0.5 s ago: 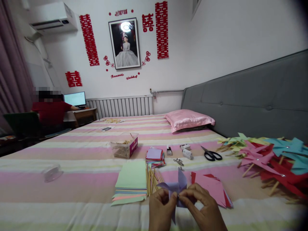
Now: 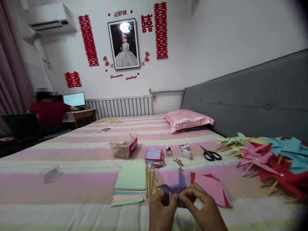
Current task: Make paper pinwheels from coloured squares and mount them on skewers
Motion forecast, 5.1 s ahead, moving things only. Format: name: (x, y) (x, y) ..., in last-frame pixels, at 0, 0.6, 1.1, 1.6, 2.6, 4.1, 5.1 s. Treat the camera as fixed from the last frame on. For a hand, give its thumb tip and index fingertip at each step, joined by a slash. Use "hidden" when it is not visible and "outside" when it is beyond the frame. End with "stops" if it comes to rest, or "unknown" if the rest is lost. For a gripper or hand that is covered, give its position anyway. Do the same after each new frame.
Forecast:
purple paper pinwheel: (177, 191) (180, 194) (182, 194) (184, 196) (191, 187) (202, 184) (194, 195)
wooden skewer: hidden hidden hidden hidden (149, 176) (175, 189) (163, 178)
left hand: (176, 193)/(174, 203) (178, 194)/(177, 203) (179, 196)/(180, 203) (182, 201)/(181, 205) (152, 182)/(153, 186) (173, 189)/(170, 190) (164, 180)/(166, 178)
right hand: (181, 195)/(183, 201) (181, 195)/(177, 191) (181, 194)/(177, 186) (182, 197)/(179, 193) (191, 186)/(188, 186) (202, 182)/(198, 176) (192, 195)/(188, 192)

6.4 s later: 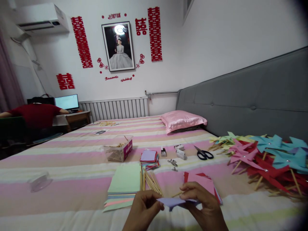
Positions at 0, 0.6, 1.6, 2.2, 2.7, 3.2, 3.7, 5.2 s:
purple paper pinwheel: (176, 202) (176, 193) (172, 189) (175, 191) (179, 189) (179, 190) (179, 190) (183, 185)
wooden skewer: (169, 198) (168, 191) (166, 188) (169, 191) hidden hidden hidden (172, 199)
left hand: (163, 204)/(166, 206) (166, 191)/(167, 199) (165, 189)/(166, 196) (172, 191)/(172, 199) (173, 191)/(174, 197) (173, 191)/(174, 199) (173, 193)/(174, 198) (177, 196)/(177, 197)
right hand: (181, 200)/(182, 200) (180, 190)/(180, 191) (180, 189)/(178, 188) (180, 187)/(179, 188) (183, 189)/(182, 187) (182, 188)/(183, 187) (182, 188)/(183, 188) (182, 187)/(187, 183)

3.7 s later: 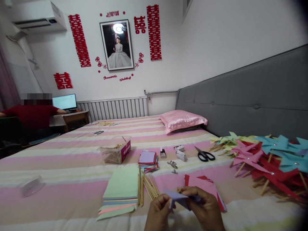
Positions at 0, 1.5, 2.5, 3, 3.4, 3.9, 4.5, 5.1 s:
purple paper pinwheel: (179, 198) (184, 192) (174, 174) (180, 179) (181, 181) (181, 179) (178, 176) (181, 177)
wooden skewer: hidden (172, 208) (171, 194) (176, 199) (176, 199) (175, 198) (175, 197) (179, 198)
left hand: (173, 200)/(174, 206) (177, 204)/(177, 205) (173, 200)/(173, 200) (176, 205)/(177, 207) (177, 206)/(177, 208) (176, 205)/(176, 207) (176, 204)/(176, 206) (180, 207)/(180, 209)
right hand: (183, 196)/(184, 196) (182, 195)/(188, 190) (184, 184)/(186, 194) (195, 177)/(195, 187) (197, 177)/(197, 184) (190, 181)/(189, 180) (184, 188)/(185, 187) (185, 189)/(182, 183)

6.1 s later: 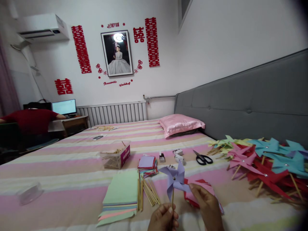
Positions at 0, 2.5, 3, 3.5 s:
purple paper pinwheel: (175, 180) (186, 185) (187, 186) (176, 178)
right hand: (190, 186)/(188, 188) (185, 187)/(186, 188) (186, 188)/(185, 190) (186, 186)/(185, 178)

